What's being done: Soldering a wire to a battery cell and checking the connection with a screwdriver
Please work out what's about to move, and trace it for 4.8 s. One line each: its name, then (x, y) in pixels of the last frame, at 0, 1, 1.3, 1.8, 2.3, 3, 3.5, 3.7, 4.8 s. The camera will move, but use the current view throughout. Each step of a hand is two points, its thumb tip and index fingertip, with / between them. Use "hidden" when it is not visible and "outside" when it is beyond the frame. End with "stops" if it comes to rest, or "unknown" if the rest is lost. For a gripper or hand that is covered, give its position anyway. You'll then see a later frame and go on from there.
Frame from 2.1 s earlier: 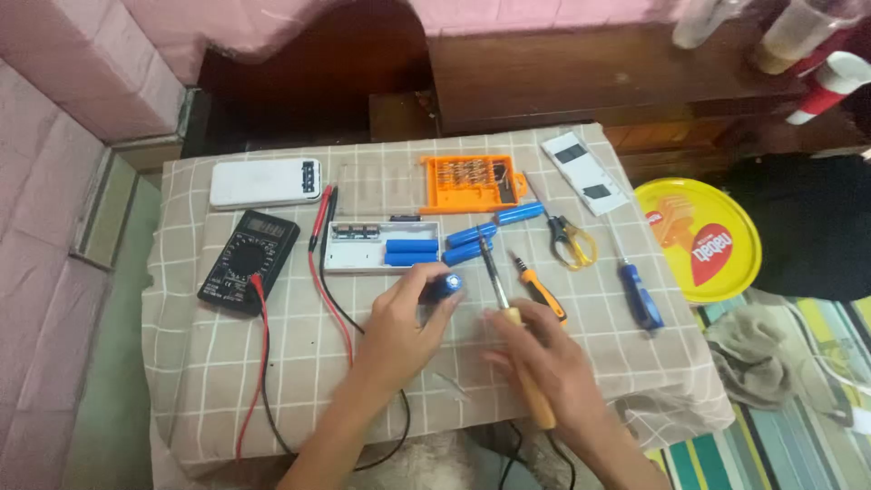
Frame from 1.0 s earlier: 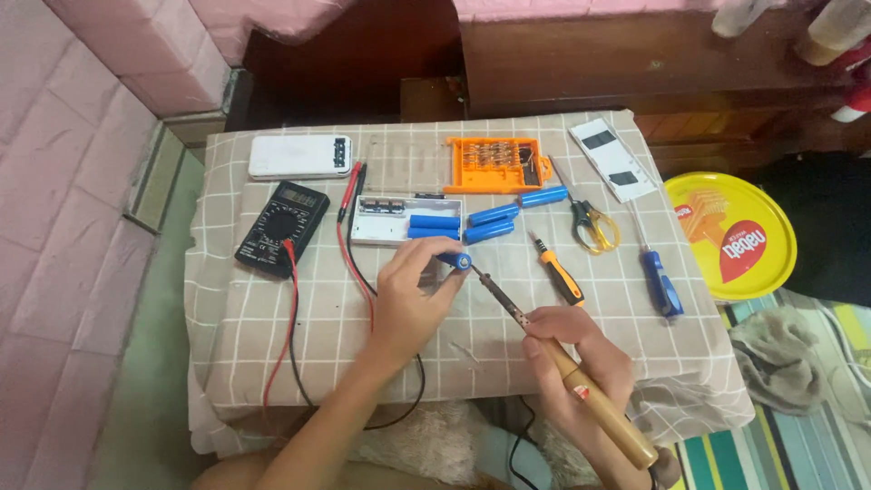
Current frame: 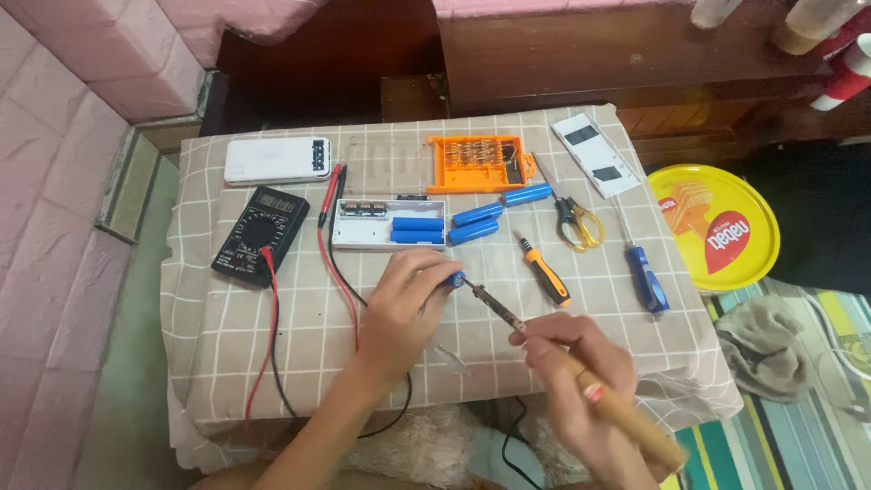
wooden-handled soldering iron: (563, 365) (587, 342) (586, 339) (584, 335) (572, 371) (549, 382) (574, 360) (579, 352) (558, 377)
left hand: (451, 276)/(457, 263) (460, 290)/(462, 274) (462, 289)/(461, 272) (466, 291)/(465, 268) (456, 286)/(456, 268) (459, 288)/(457, 276) (467, 296)/(444, 289) (473, 299)/(457, 275) (461, 296)/(460, 281)
right hand: (538, 346)/(520, 344) (574, 318)/(562, 334) (578, 319)/(564, 327) (576, 316)/(563, 324) (562, 363)/(547, 357) (526, 370)/(518, 363) (562, 341)/(544, 349) (568, 332)/(553, 339) (537, 366)/(527, 367)

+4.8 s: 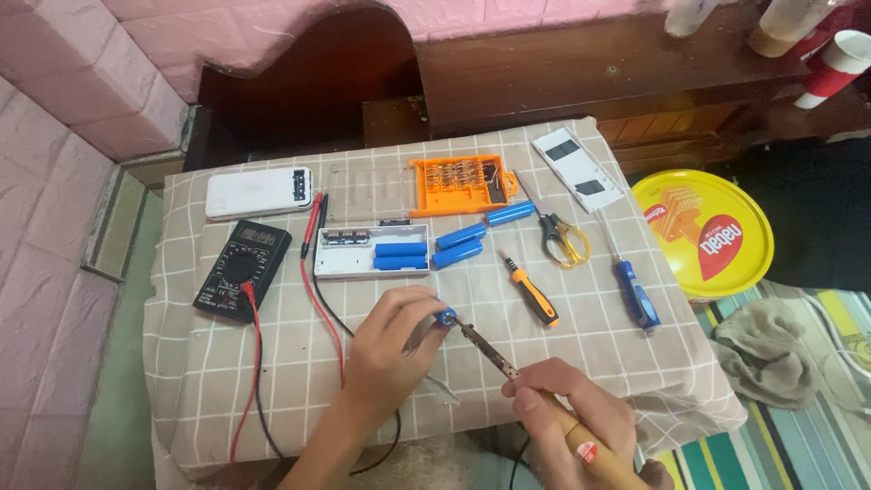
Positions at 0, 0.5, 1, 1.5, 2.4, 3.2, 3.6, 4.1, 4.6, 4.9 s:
wooden-handled soldering iron: (544, 406) (580, 370) (568, 402) (549, 406) (564, 378) (572, 367) (566, 390) (543, 404) (523, 422) (517, 420)
left hand: (447, 321)/(443, 307) (462, 328)/(447, 306) (449, 319)/(448, 302) (451, 318)/(442, 305) (455, 324)/(434, 302) (456, 322)/(447, 297) (447, 310)/(432, 293) (450, 316)/(433, 307) (449, 322)/(441, 311) (452, 325)/(448, 307)
right hand: (523, 395)/(513, 396) (564, 354)/(552, 363) (549, 388)/(535, 387) (527, 394)/(519, 392) (554, 359)/(539, 368) (566, 346)/(550, 356) (555, 379)/(540, 373) (524, 394)/(515, 393) (496, 411)/(499, 404) (488, 410)/(493, 407)

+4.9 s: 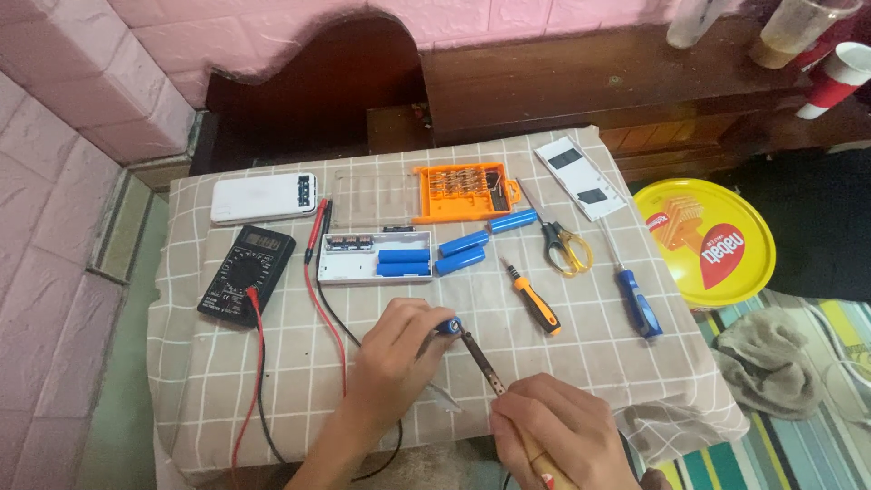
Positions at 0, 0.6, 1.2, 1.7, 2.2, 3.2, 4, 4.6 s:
wooden-handled soldering iron: (519, 426) (590, 369) (555, 414) (521, 433) (591, 372) (581, 405) (593, 386) (586, 387)
left hand: (454, 330)/(450, 313) (456, 340)/(460, 333) (463, 332)/(452, 322) (455, 331)/(455, 321) (462, 347)/(457, 331) (454, 327)/(456, 317) (450, 336)/(455, 320) (442, 325)/(454, 304)
right hand: (489, 416)/(494, 412) (571, 349)/(555, 368) (537, 399)/(523, 404) (493, 420)/(500, 425) (574, 352)/(562, 371) (560, 390)/(541, 395) (578, 364)/(562, 379) (571, 371)/(556, 381)

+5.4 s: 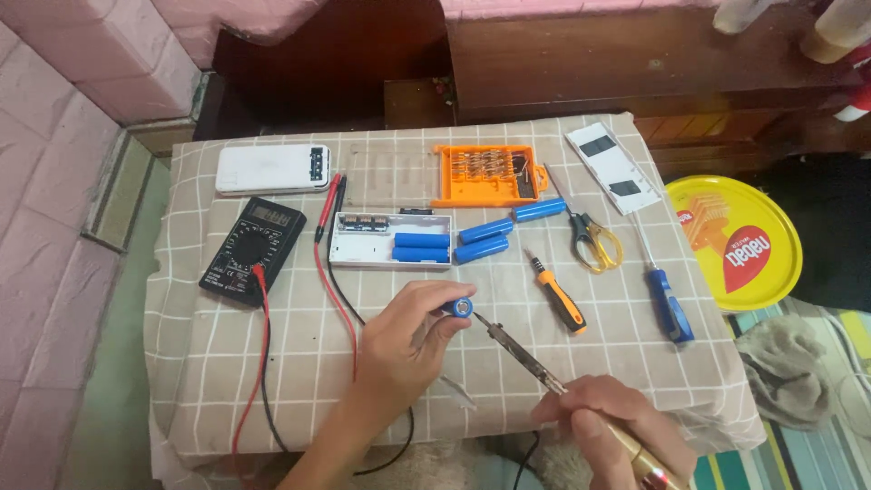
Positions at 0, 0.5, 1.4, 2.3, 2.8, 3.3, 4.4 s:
blue cylindrical battery cell: (457, 308) (460, 311) (464, 308) (476, 319) stops
wooden-handled soldering iron: (589, 414) (556, 431) (553, 427) (602, 403) (605, 414) (591, 414) (592, 416)
left hand: (468, 318)/(467, 289) (471, 323)/(470, 297) (470, 314)/(480, 294) (465, 321)/(497, 308) (470, 323)/(494, 304) (475, 321)/(494, 306) (478, 325)/(487, 302)
right hand: (580, 406)/(560, 406) (535, 426)/(529, 419) (536, 421)/(527, 415) (585, 396)/(553, 386) (589, 399)/(558, 402) (579, 401)/(552, 406) (577, 398)/(549, 415)

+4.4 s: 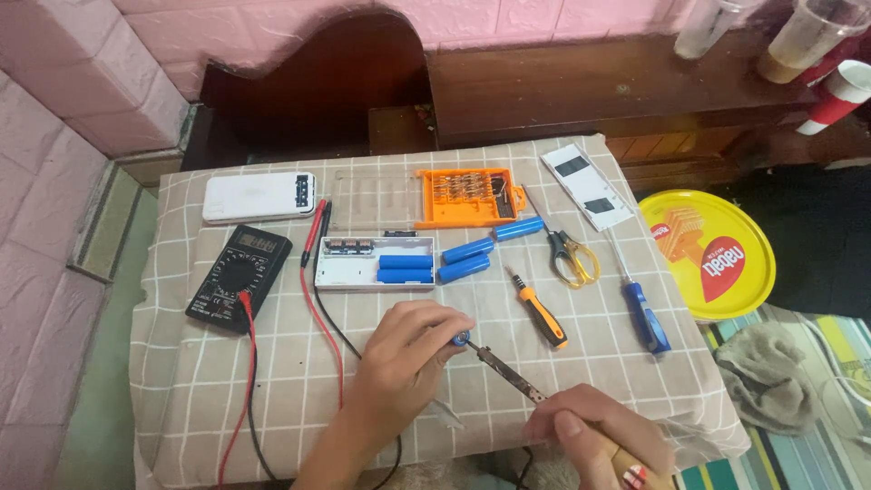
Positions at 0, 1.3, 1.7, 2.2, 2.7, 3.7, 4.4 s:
blue cylindrical battery cell: (460, 338) (443, 334) (447, 325) (450, 326) (456, 330) (439, 324) (446, 327)
wooden-handled soldering iron: (574, 427) (520, 444) (519, 440) (527, 439) (533, 439) (505, 439) (517, 436)
left hand: (462, 342)/(469, 319) (463, 344)/(455, 320) (461, 339)/(455, 313) (454, 335)/(458, 314) (456, 339)/(462, 321) (456, 342)/(451, 312) (456, 333)/(456, 317)
right hand: (559, 410)/(533, 428) (500, 434)/(499, 440) (497, 429)/(497, 434) (515, 435)/(507, 432) (515, 436)/(509, 435) (484, 442)/(485, 436) (501, 430)/(496, 433)

